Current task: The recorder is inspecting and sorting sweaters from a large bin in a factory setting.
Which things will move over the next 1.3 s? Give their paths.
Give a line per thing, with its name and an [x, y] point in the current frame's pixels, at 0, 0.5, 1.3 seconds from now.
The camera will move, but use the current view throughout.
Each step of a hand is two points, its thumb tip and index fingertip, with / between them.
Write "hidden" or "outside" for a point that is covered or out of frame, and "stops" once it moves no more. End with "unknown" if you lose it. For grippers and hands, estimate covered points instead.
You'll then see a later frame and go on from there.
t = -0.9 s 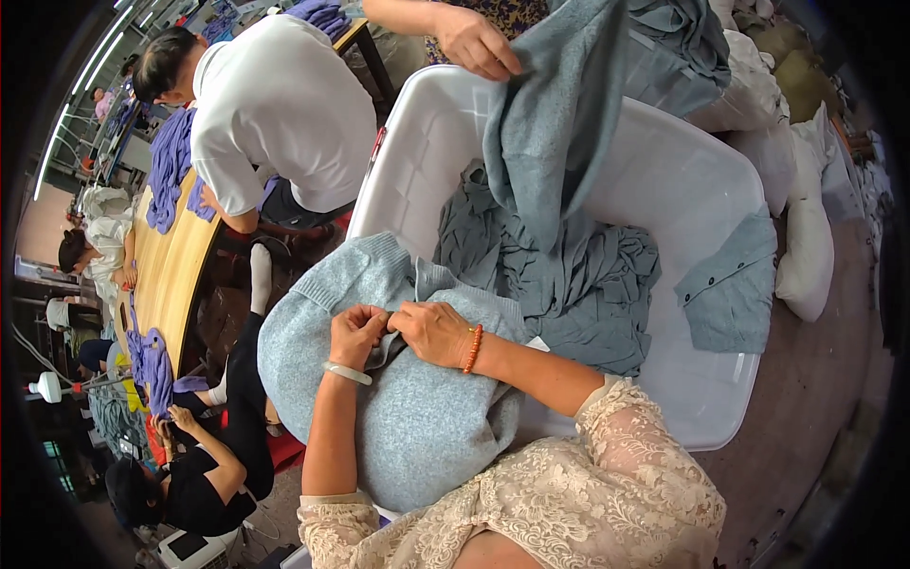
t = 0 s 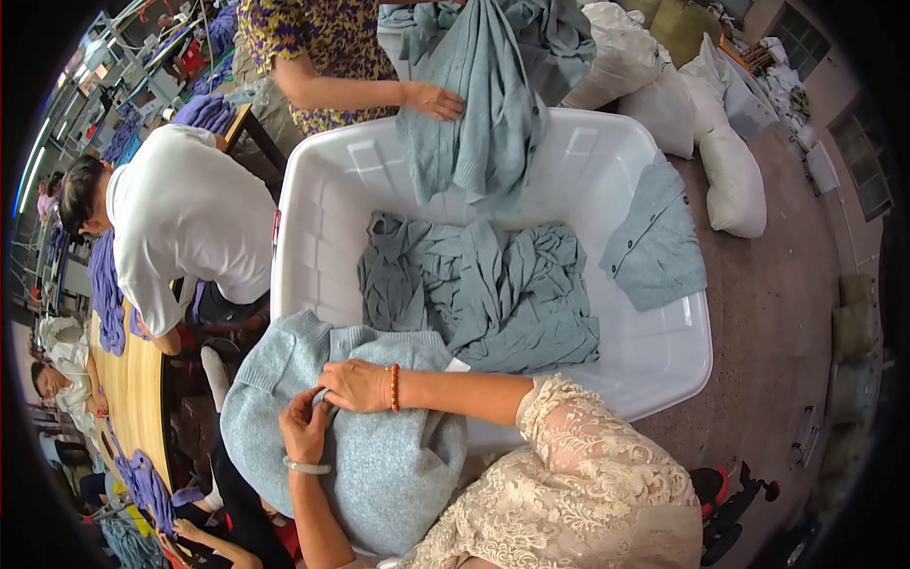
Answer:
left hand: [323, 404]/[320, 390] [310, 406]/[313, 402] [330, 353]/[328, 353]
right hand: [332, 397]/[330, 388] [336, 396]/[320, 395] [365, 374]/[363, 365]

